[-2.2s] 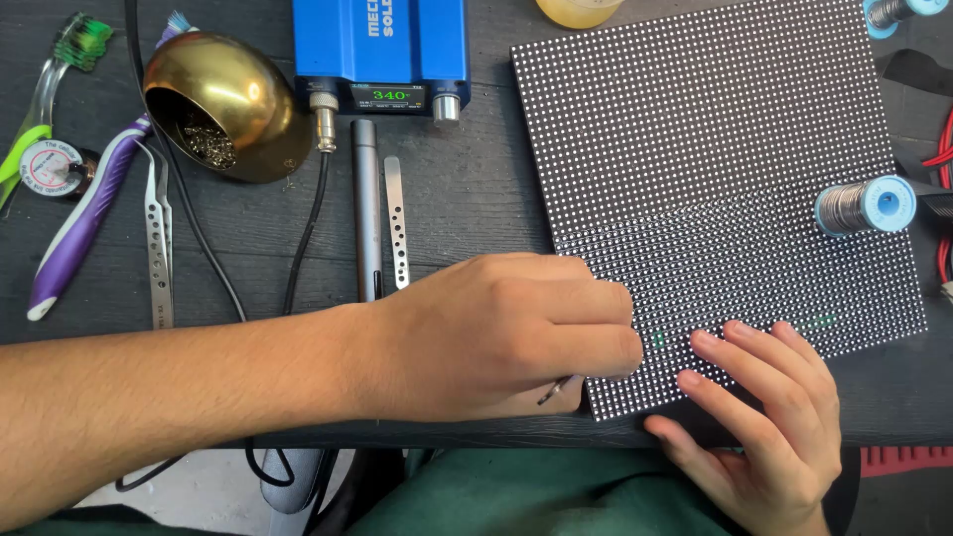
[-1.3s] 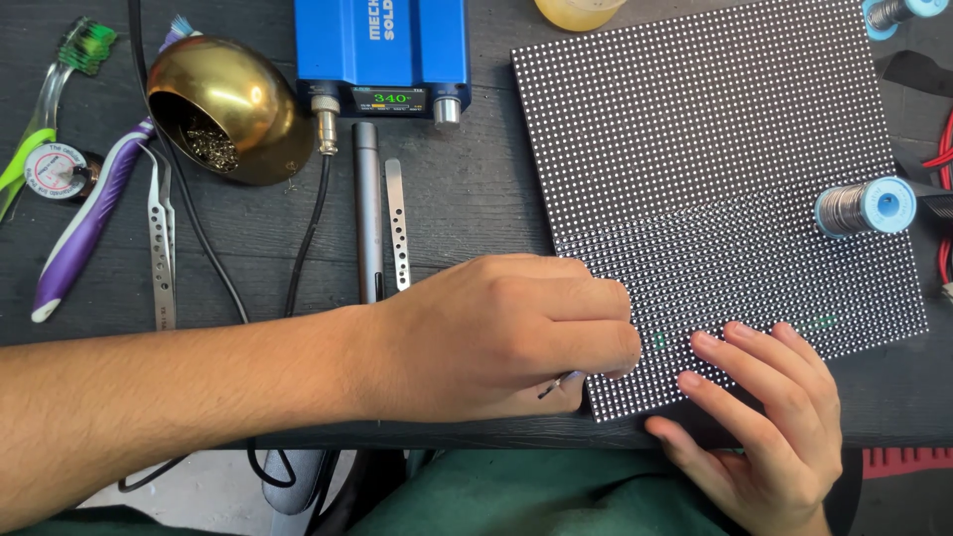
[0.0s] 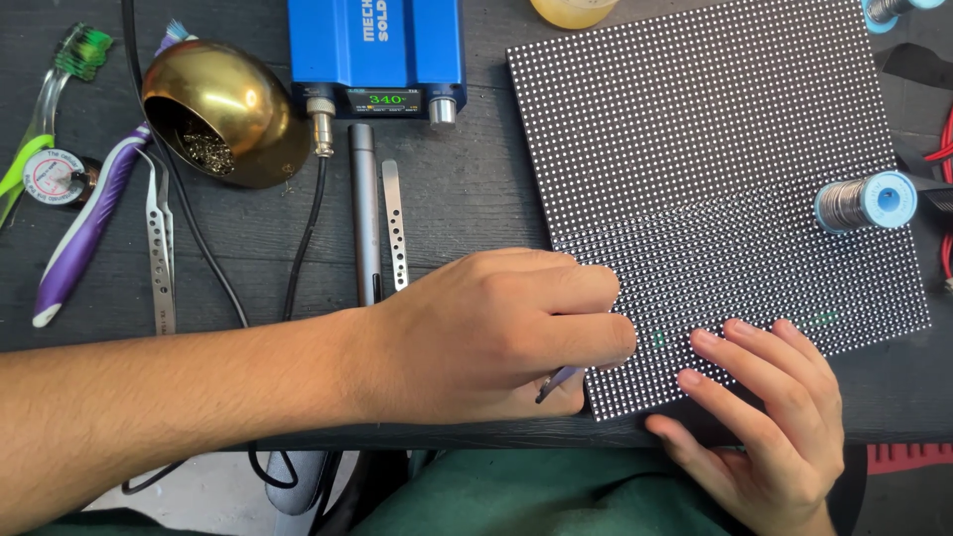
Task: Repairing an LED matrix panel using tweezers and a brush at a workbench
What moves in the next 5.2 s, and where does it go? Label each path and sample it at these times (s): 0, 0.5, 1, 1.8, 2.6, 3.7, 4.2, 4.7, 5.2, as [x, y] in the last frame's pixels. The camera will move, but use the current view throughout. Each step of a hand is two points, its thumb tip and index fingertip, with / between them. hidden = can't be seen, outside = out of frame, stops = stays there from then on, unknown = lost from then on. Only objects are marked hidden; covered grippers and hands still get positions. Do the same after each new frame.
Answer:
black curved-tip tweezers: [558, 381] [558, 380] [558, 378] [557, 378] [566, 380] [561, 397] [556, 407] [561, 416] [579, 424]
left hand: [564, 346]/[583, 356] [563, 341]/[576, 356] [562, 341]/[576, 356] [564, 346]/[581, 355] [611, 339]/[617, 354] [611, 343]/[619, 365] [615, 359]/[610, 371] [636, 364]/[609, 380] [665, 361]/[634, 382]
right hand: [657, 419]/[689, 378] [657, 418]/[689, 377] [657, 418]/[689, 377] [657, 417]/[689, 379] [672, 417]/[705, 377] [672, 417]/[707, 378] [670, 414]/[705, 375] [673, 415]/[708, 376] [684, 418]/[716, 377]

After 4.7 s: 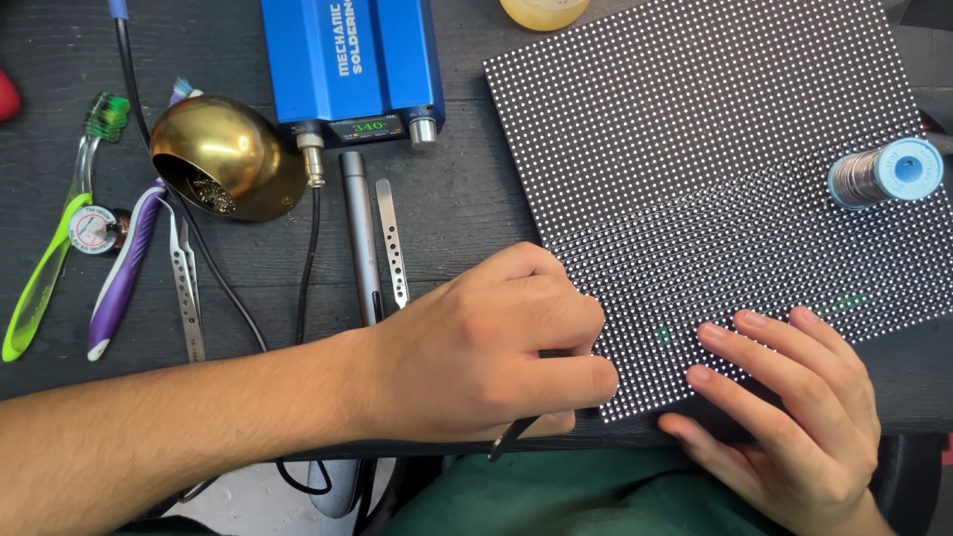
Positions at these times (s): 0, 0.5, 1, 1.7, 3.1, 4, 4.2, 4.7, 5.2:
black curved-tip tweezers: [521, 424] [534, 432] [550, 421] [536, 417] [662, 356] [658, 354] [655, 354] [670, 350] [635, 356]
left hand: [592, 370]/[570, 386] [618, 366]/[594, 387] [618, 362]/[620, 377] [642, 378]/[625, 378] [662, 396]/[621, 408] [661, 392]/[623, 407] [656, 386]/[620, 407] [676, 391]/[629, 403] [677, 396]/[629, 409]
right hand: [668, 413]/[700, 372] [678, 416]/[707, 373] [691, 417]/[719, 373] [708, 413]/[736, 368] [732, 412]/[761, 368] stops

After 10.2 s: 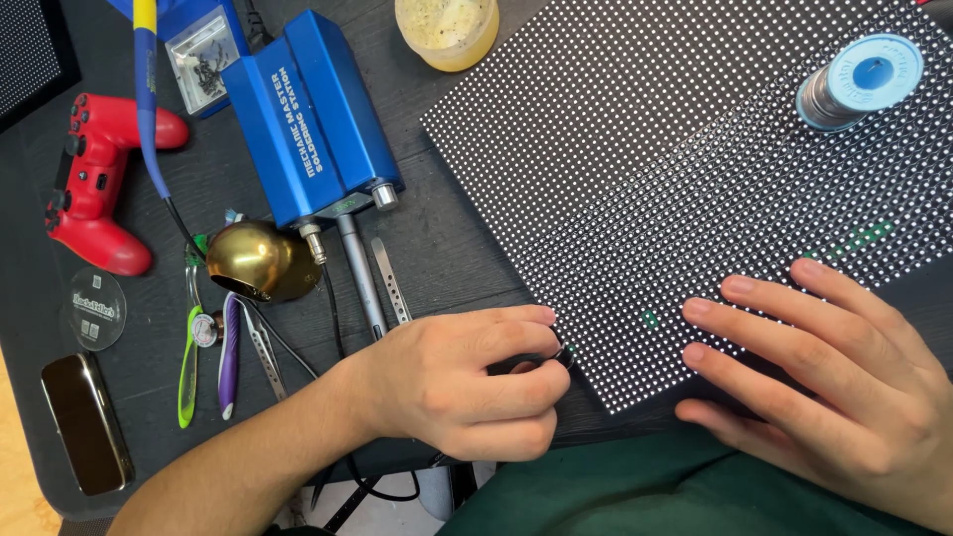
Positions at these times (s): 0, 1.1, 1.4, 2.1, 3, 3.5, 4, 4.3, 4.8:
black curved-tip tweezers: [509, 363] [509, 367] [508, 367] [508, 368] [508, 368] [509, 366] [512, 367] [515, 345] [482, 391]
left hand: [552, 400]/[527, 414] [554, 402]/[526, 418] [550, 402]/[526, 418] [552, 400]/[527, 416] [553, 406]/[529, 417] [555, 401]/[527, 417] [556, 396]/[528, 413] [550, 387]/[526, 395] [544, 378]/[554, 362]

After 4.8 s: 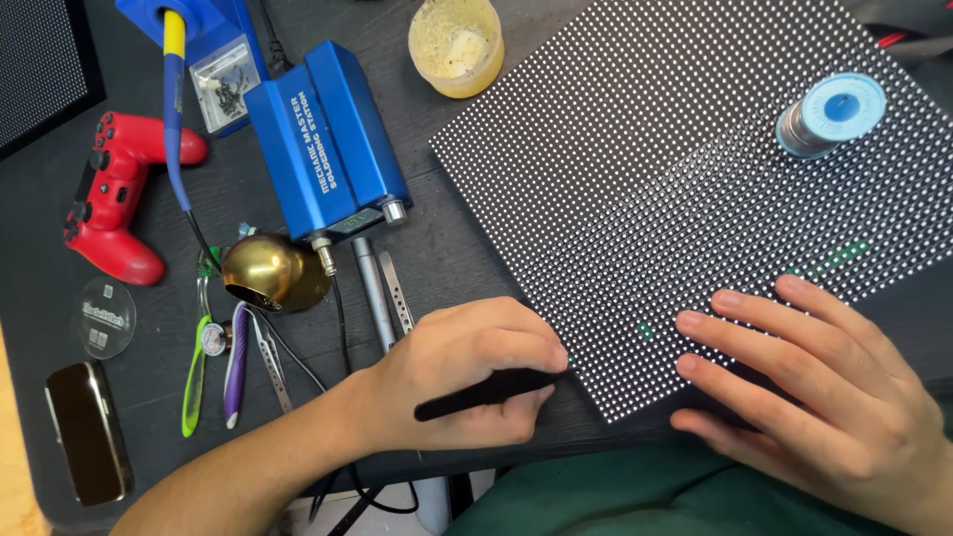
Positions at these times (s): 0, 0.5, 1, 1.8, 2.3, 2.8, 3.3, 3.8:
black curved-tip tweezers: [491, 390] [495, 414] [509, 424] [504, 417] [502, 394] [501, 390] [506, 382] [462, 479]
left hand: [549, 379]/[559, 362] [537, 387]/[522, 387] [539, 388]/[534, 383] [545, 401]/[530, 390] [535, 391]/[521, 382] [531, 388]/[518, 378] [525, 385]/[516, 377] [489, 498]/[495, 492]
right hand: [674, 408]/[681, 361] [656, 415]/[661, 368] [659, 413]/[664, 366] [656, 417]/[662, 370] [654, 416]/[660, 370] [651, 414]/[656, 368] [651, 417]/[657, 372] [562, 495]/[566, 407]

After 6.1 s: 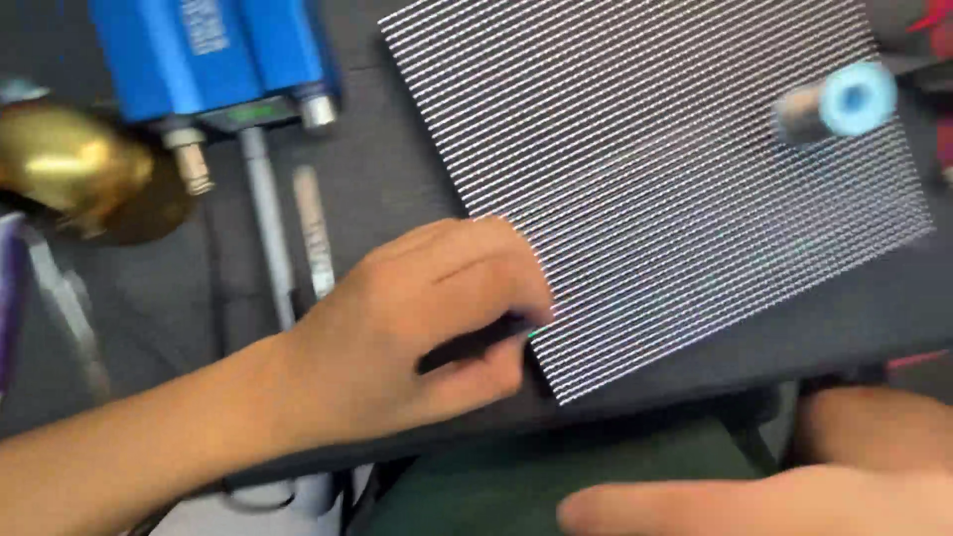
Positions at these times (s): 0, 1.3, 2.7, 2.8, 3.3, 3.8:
black curved-tip tweezers: [476, 342] [495, 354] [416, 263] [391, 258] stops
left hand: [511, 326]/[532, 324] [531, 350]/[562, 352] [380, 356]/[361, 279] [329, 306]/[324, 274] [317, 304]/[296, 277] [81, 311]/[18, 284]
right hand: [783, 280]/[627, 228] [665, 375]/[684, 306] [661, 380]/[680, 319] [658, 377]/[675, 316] [657, 379]/[672, 315] [652, 360]/[672, 301]

